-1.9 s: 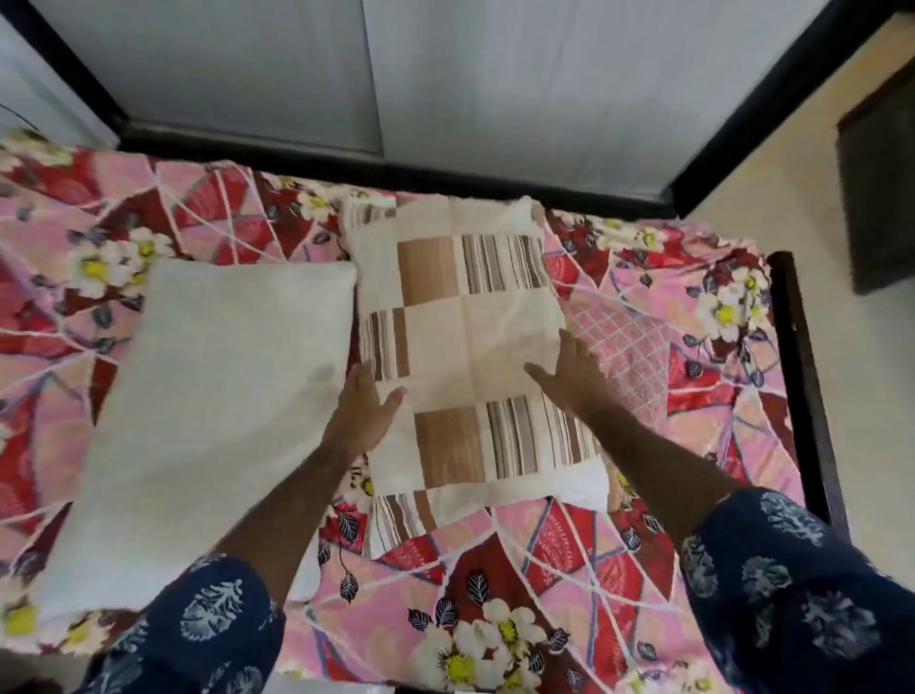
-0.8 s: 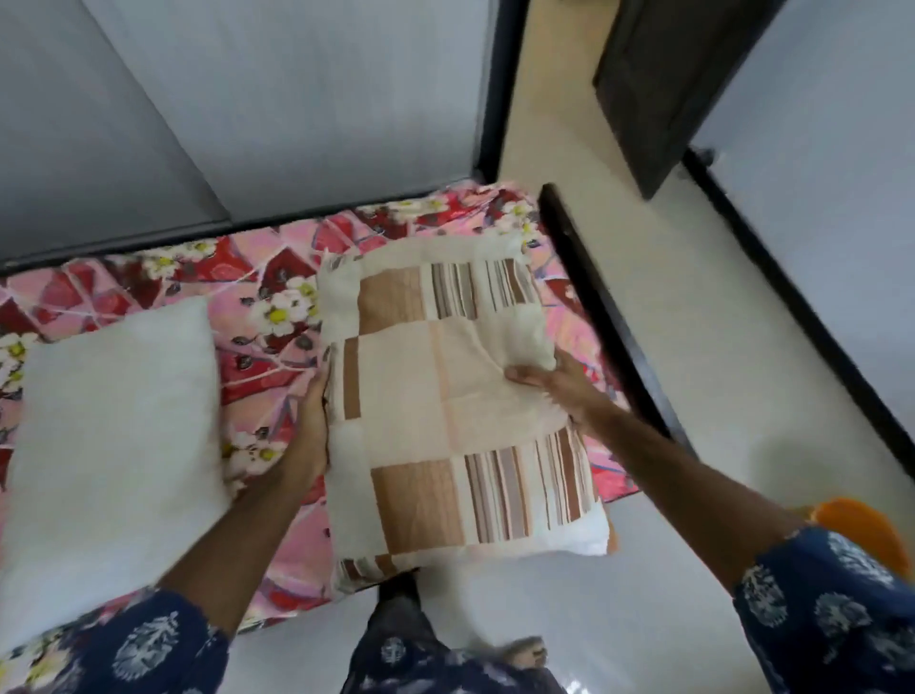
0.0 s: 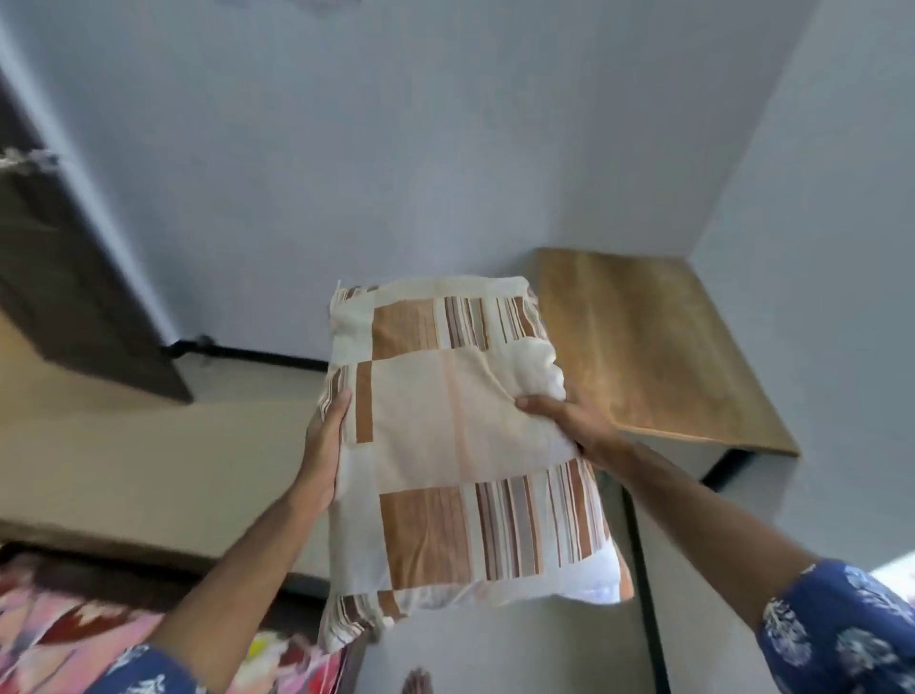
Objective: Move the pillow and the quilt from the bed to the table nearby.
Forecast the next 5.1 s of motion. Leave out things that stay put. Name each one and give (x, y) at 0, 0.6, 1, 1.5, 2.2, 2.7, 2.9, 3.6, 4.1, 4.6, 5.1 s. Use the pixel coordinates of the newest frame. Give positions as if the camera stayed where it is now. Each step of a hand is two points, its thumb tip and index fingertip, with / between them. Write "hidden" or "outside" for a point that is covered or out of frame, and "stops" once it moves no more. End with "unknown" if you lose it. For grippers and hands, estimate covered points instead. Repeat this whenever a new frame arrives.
beige and brown patchwork pillow: (455, 426) (628, 305) (679, 306) (655, 322) stops
left hand: (353, 388)/(363, 383) (570, 252)/(569, 251) (645, 269)/(626, 265) (667, 309)/(647, 297) (475, 355)/(441, 345) outside outside unknown
right hand: (517, 406)/(521, 387) (689, 270)/(697, 264) (739, 266)/(757, 244) (675, 315)/(689, 300) (485, 352)/(471, 328) outside outside unknown

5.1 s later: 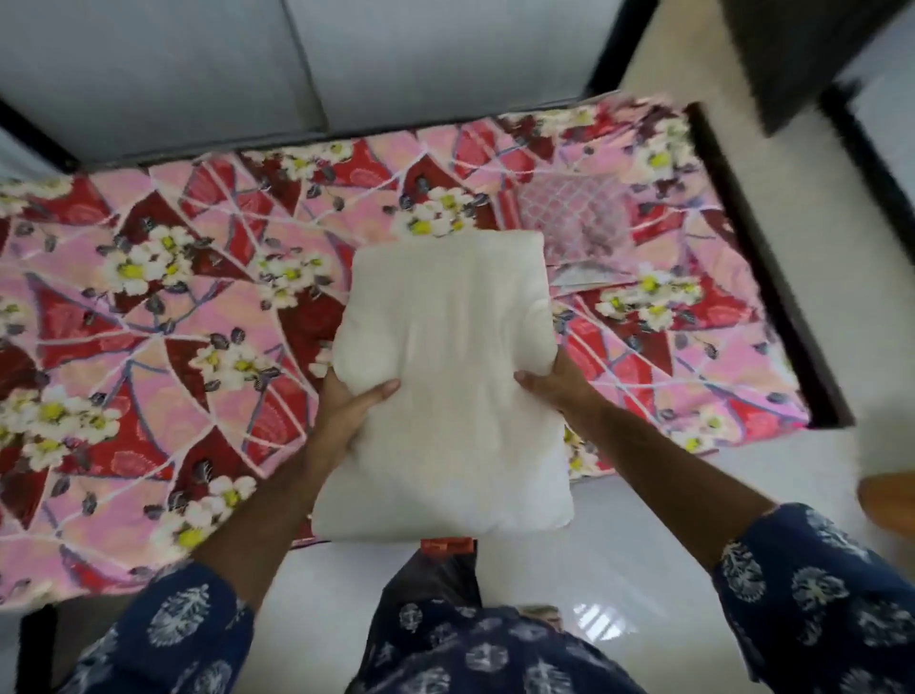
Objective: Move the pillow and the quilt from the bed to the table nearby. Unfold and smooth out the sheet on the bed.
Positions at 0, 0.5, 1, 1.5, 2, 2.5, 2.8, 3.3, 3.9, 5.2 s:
plain white pillow: (448, 379) outside outside outside outside outside outside outside hidden hidden
left hand: (402, 389)/(367, 358) outside/(861, 410) outside outside outside outside outside outside outside (578, 273)/(568, 246)
right hand: (511, 375)/(520, 348) outside outside unknown

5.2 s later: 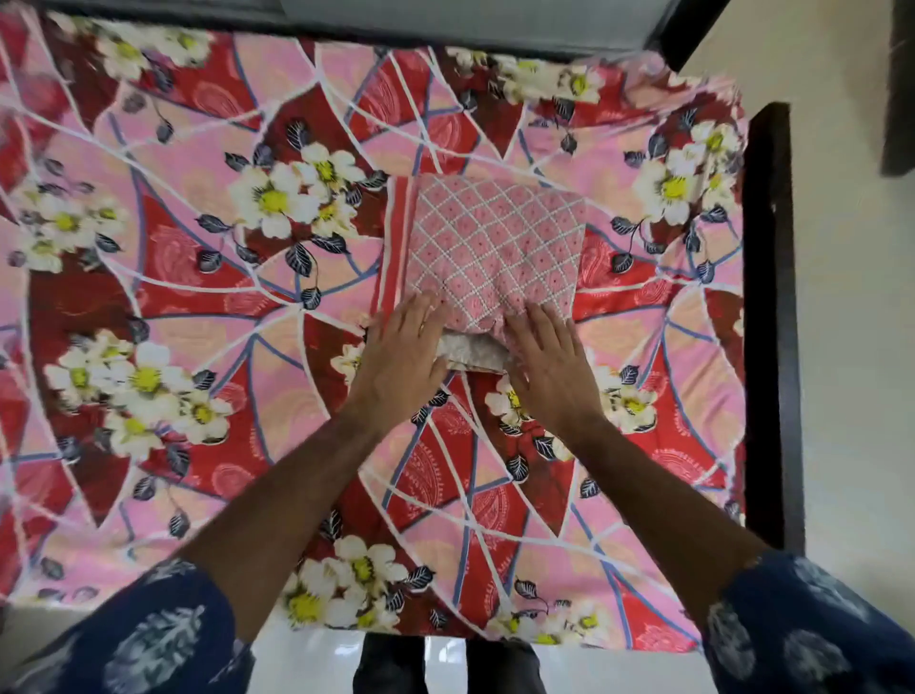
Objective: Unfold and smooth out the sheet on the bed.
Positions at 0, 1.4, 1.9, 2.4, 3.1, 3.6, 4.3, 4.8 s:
pink patterned sheet with red border: (486, 269) (486, 269) (479, 276) (601, 305) outside outside (507, 374) (507, 374)
left hand: (443, 357)/(443, 306) (404, 319)/(414, 271) (380, 261)/(431, 238) unknown
right hand: (516, 360)/(516, 314) (474, 380)/(515, 323) (551, 341)/(544, 284) unknown

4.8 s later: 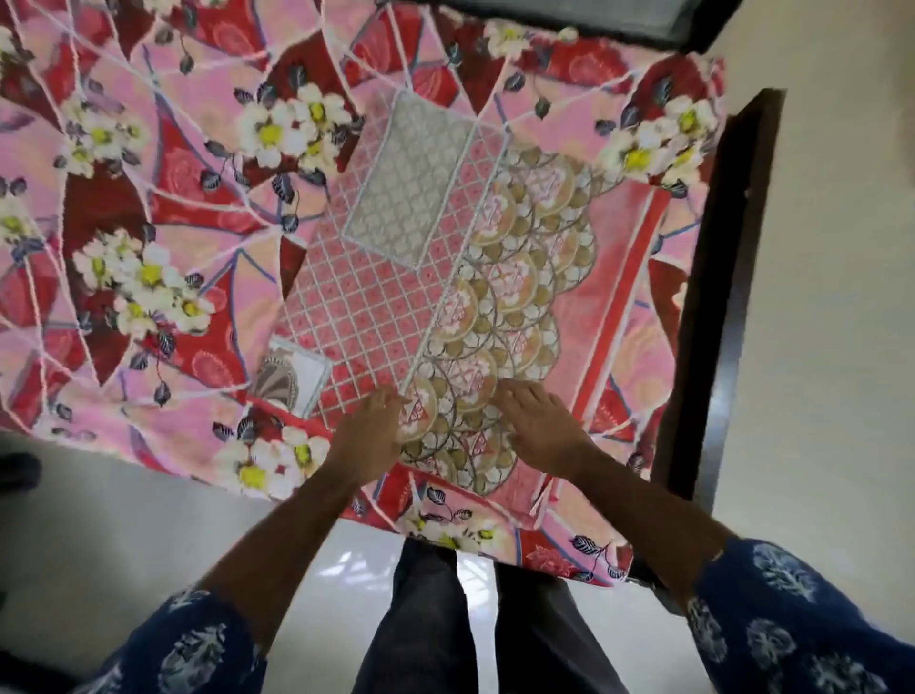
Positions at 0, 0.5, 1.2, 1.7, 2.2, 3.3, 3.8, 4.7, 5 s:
pink patterned sheet with red border: (450, 301) (450, 301) (450, 301) (448, 310) (454, 295) (455, 310) (440, 310) (390, 312) (404, 314)
left hand: (388, 443)/(404, 399) (393, 463)/(388, 419) (415, 476)/(423, 448) (467, 495)/(485, 449) (474, 481)/(481, 451) (444, 413)/(432, 385) (236, 337)/(240, 336) (268, 422)/(265, 387) (271, 408)/(273, 393)
right hand: (514, 437)/(499, 394) (459, 491)/(458, 428) (531, 447)/(523, 438) (557, 468)/(567, 457) (542, 465)/(545, 477) (517, 367)/(523, 368) (336, 343)/(336, 289) (283, 306)/(285, 293) (303, 301)/(302, 301)

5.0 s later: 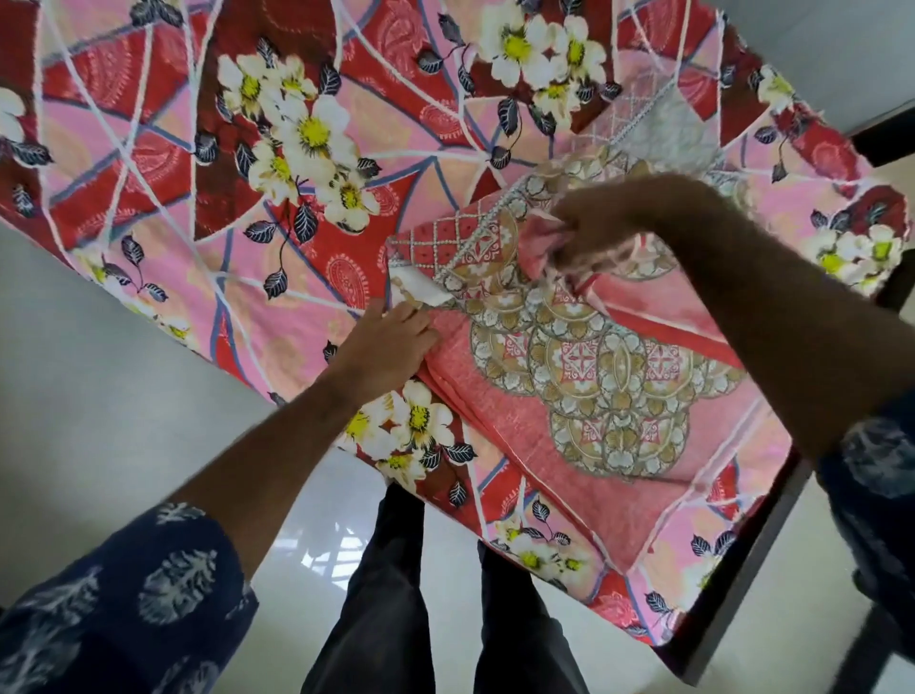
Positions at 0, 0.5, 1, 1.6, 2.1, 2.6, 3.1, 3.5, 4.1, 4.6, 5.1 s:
pink patterned sheet with red border: (600, 315) (583, 298) (576, 299) (612, 307) (599, 306) (625, 303) (588, 216) (559, 206) (536, 204) (523, 82) outside
left hand: (411, 353)/(418, 336) (420, 358)/(435, 335) (503, 327)/(533, 293) (616, 315)/(646, 280) (600, 303)/(634, 277) (741, 108)/(767, 78) outside outside outside outside unknown
right hand: (568, 266)/(567, 264) (483, 165)/(413, 90) (656, 358)/(666, 342) (704, 408)/(738, 371) (713, 398)/(733, 369) (738, 363)/(748, 321) (541, 6)/outside (524, 87)/(508, 40) (479, 81)/(512, 48) outside outside

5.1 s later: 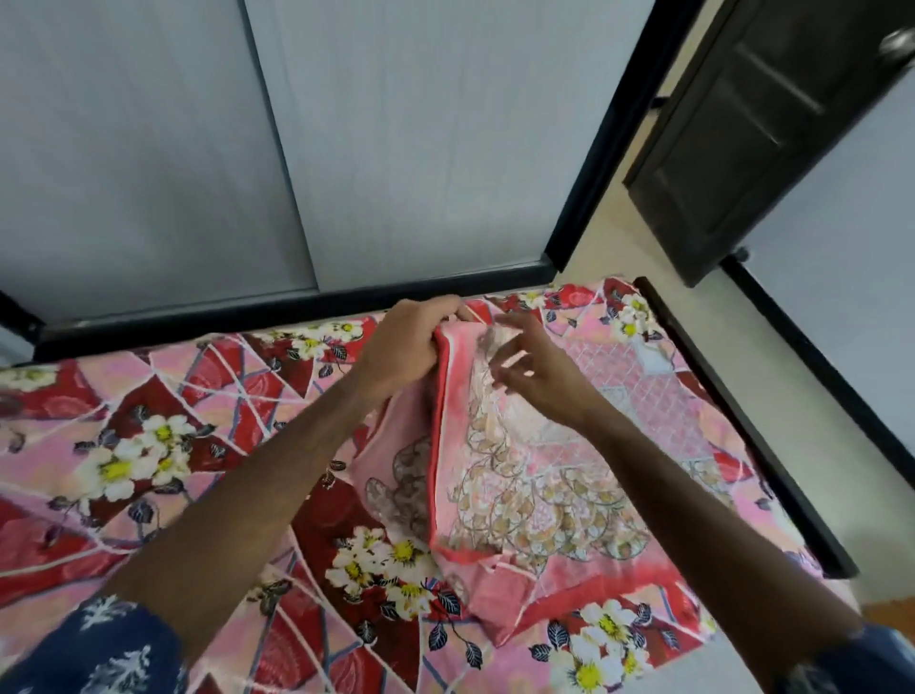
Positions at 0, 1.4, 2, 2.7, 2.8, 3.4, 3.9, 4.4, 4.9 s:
pink patterned sheet with red border: (543, 465) (607, 217) (505, 381) (773, 420) (882, 421) outside outside outside outside
left hand: (448, 335)/(471, 324) outside unknown
right hand: (493, 372)/(494, 322) (727, 100)/(736, 106) (656, 369)/(656, 362) outside outside outside outside outside outside

